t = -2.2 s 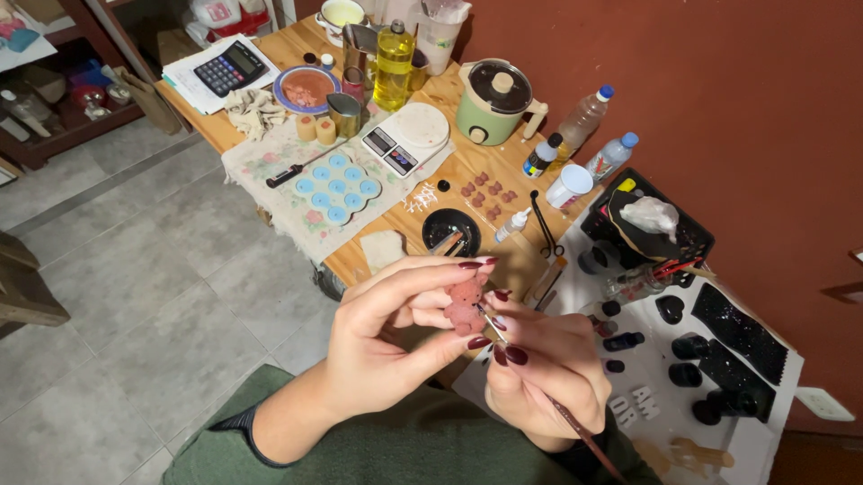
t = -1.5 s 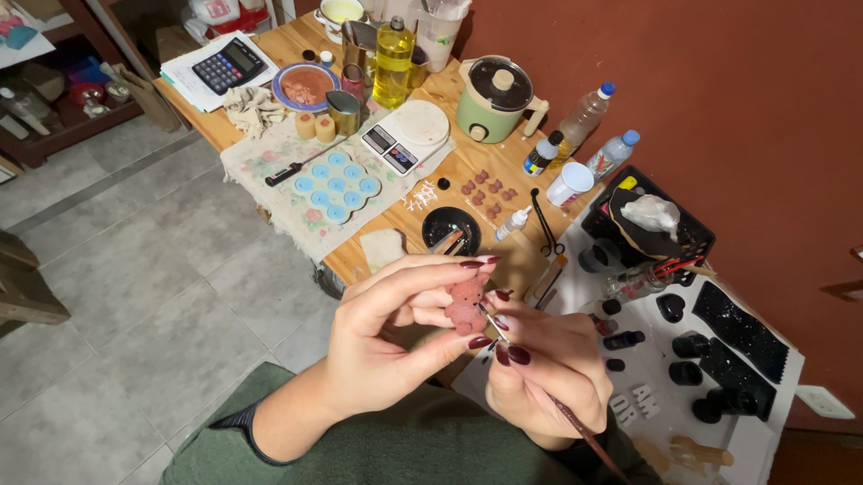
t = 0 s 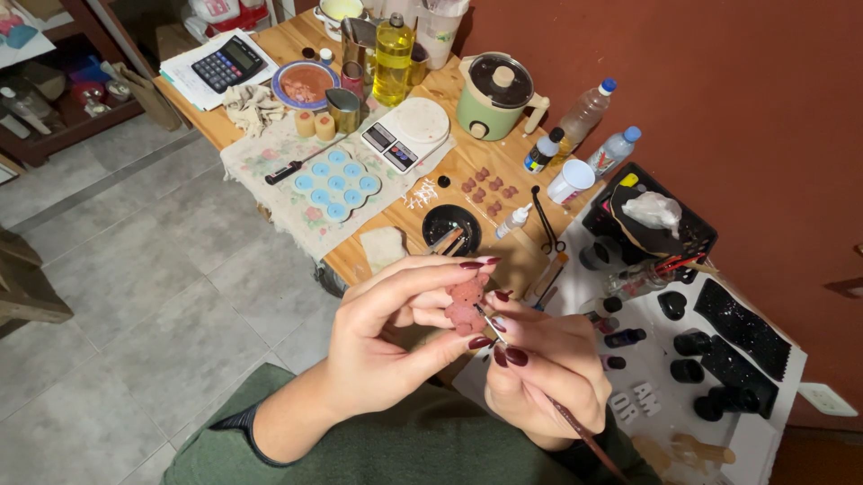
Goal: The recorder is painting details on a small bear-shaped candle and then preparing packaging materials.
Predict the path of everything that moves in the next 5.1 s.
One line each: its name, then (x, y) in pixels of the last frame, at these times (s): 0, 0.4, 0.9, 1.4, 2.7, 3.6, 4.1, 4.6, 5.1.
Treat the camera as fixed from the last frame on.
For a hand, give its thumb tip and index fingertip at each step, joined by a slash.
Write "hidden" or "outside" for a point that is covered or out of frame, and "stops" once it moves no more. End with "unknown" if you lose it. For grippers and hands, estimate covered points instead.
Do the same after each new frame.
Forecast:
thin dark red paintbrush: (558, 406) (557, 405) (557, 408) (559, 414) (559, 417) (559, 418) (560, 417) (651, 386) (700, 385)
small pink bear candle: (467, 304) (465, 304) (465, 306) (465, 309) (463, 314) (463, 315) (464, 314) (460, 302) (445, 259)
left hand: (468, 339)/(468, 273) (470, 340)/(469, 269) (466, 339)/(466, 272) (468, 345)/(464, 275) (465, 349)/(464, 278) (466, 350)/(466, 279) (467, 350)/(466, 278) (460, 339)/(461, 268) (443, 287)/(442, 234)
right hand: (494, 362)/(519, 346) (491, 360)/(516, 344) (492, 361)/(516, 345) (494, 364)/(517, 348) (492, 368)/(517, 355) (494, 368)/(516, 355) (496, 365)/(517, 353) (590, 349)/(613, 340) (664, 340)/(683, 337)

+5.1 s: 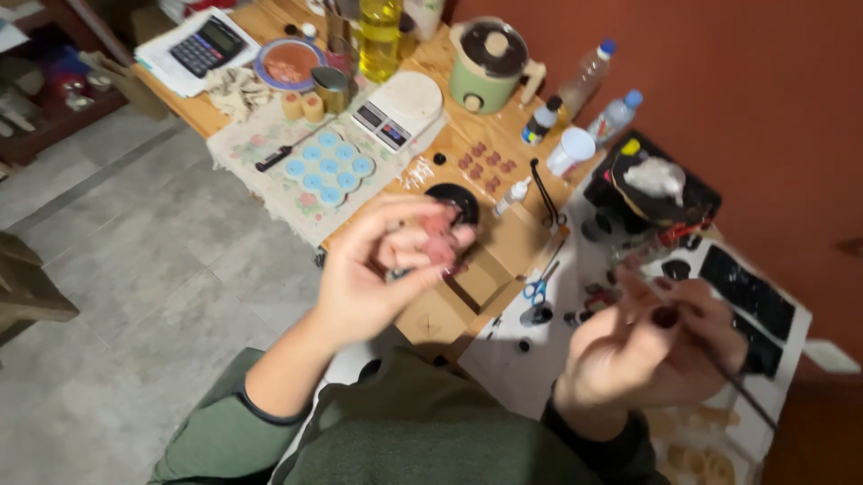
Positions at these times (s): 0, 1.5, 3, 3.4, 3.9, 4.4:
thin dark red paintbrush: (708, 356) (667, 453) (700, 473) (687, 474) (685, 479) (681, 378)
small pink bear candle: (440, 238) (517, 182) (518, 171) stops
left hand: (440, 267)/(435, 212) (508, 189)/(523, 175) (455, 295)/(459, 280) (451, 299)/(454, 282) (460, 284)/(462, 283) (485, 298)/(499, 245)
right hand: (670, 312)/(690, 307) (651, 430)/(647, 438) (652, 411)/(661, 413) (635, 410)/(646, 411) (631, 414)/(642, 413) (607, 325)/(619, 325)

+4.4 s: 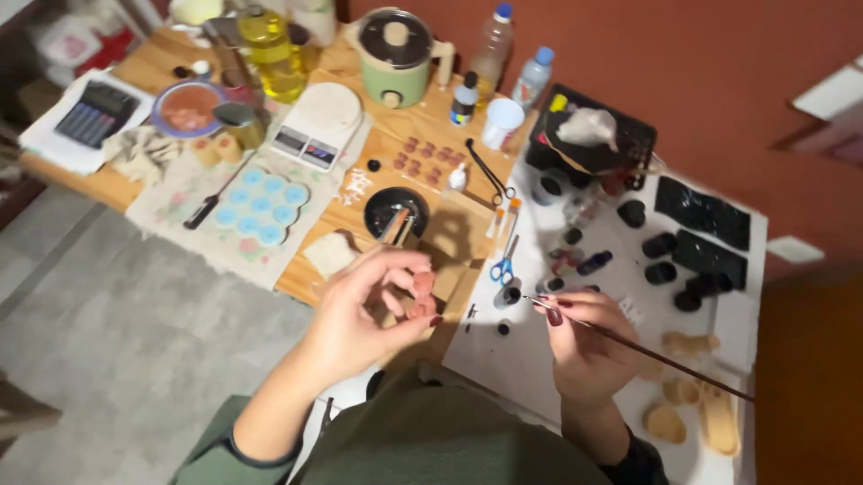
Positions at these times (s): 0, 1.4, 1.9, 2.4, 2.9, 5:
thin dark red paintbrush: (634, 346) (528, 306) (564, 305) (466, 218) (463, 226) (474, 223)
small pink bear candle: (422, 296) (406, 322) (420, 385) (404, 396) (399, 400) (398, 404)
left hand: (427, 320)/(425, 263) (417, 341)/(394, 280) (431, 410)/(416, 344) (421, 420)/(393, 358) (418, 424)/(387, 362) (420, 431)/(386, 363)
right hand: (555, 310)/(566, 307) (467, 334)/(471, 322) (513, 327)/(512, 325) (413, 367)/(419, 360) (402, 369)/(402, 358) (402, 375)/(406, 357)

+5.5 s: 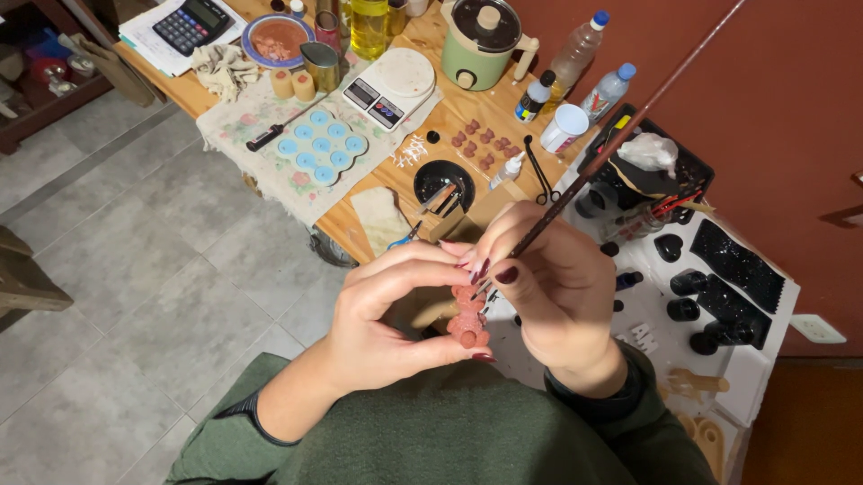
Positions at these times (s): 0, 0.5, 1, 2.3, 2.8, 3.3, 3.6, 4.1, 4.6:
thin dark red paintbrush: (610, 150) (610, 152) (610, 153) (611, 153) (655, 176) (652, 312) (625, 355) (601, 381) (590, 373)
small pink bear candle: (468, 317) (468, 318) (467, 319) (467, 320) (471, 322) (461, 291) (464, 300) (458, 303) (452, 305)
left hand: (479, 348)/(468, 277) (479, 349)/(468, 276) (478, 351)/(466, 279) (478, 351)/(467, 279) (478, 345)/(467, 280) (469, 323)/(460, 263) (468, 337)/(458, 264) (465, 339)/(455, 269) (460, 340)/(449, 269)
right hand: (500, 269)/(490, 266) (501, 271)/(491, 271) (501, 272)/(492, 267) (501, 273)/(492, 267) (519, 266)/(509, 271) (575, 303)/(571, 281) (556, 333)/(553, 311) (540, 349)/(558, 334) (508, 334)/(528, 321)

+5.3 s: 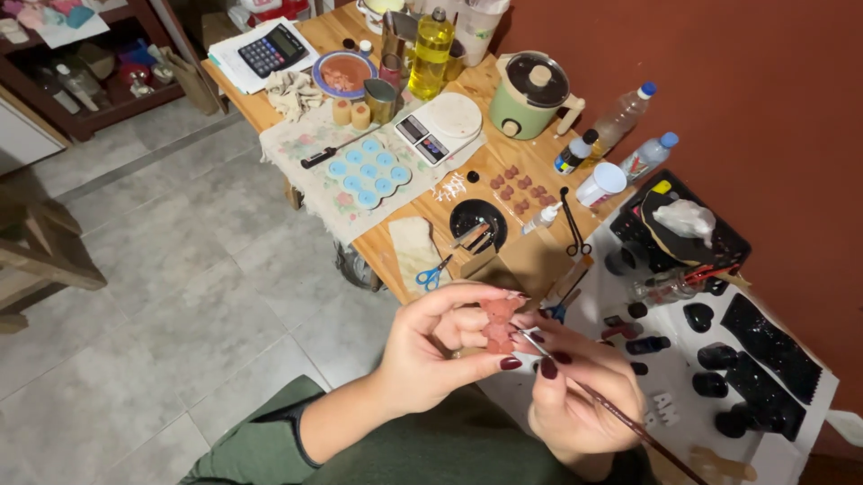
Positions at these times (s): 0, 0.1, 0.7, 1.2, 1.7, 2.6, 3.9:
thin dark red paintbrush: (607, 406) (606, 405) (617, 398) (626, 396) (650, 442) (640, 437) (638, 437)
small pink bear candle: (500, 326) (506, 329) (515, 329) (517, 324) (512, 334) stops
right hand: (551, 369)/(565, 358) (554, 368)/(574, 359) (571, 365)/(592, 350) (579, 363)/(599, 357) (562, 375)/(582, 369) (554, 368)/(570, 363) (552, 371)/(567, 366)

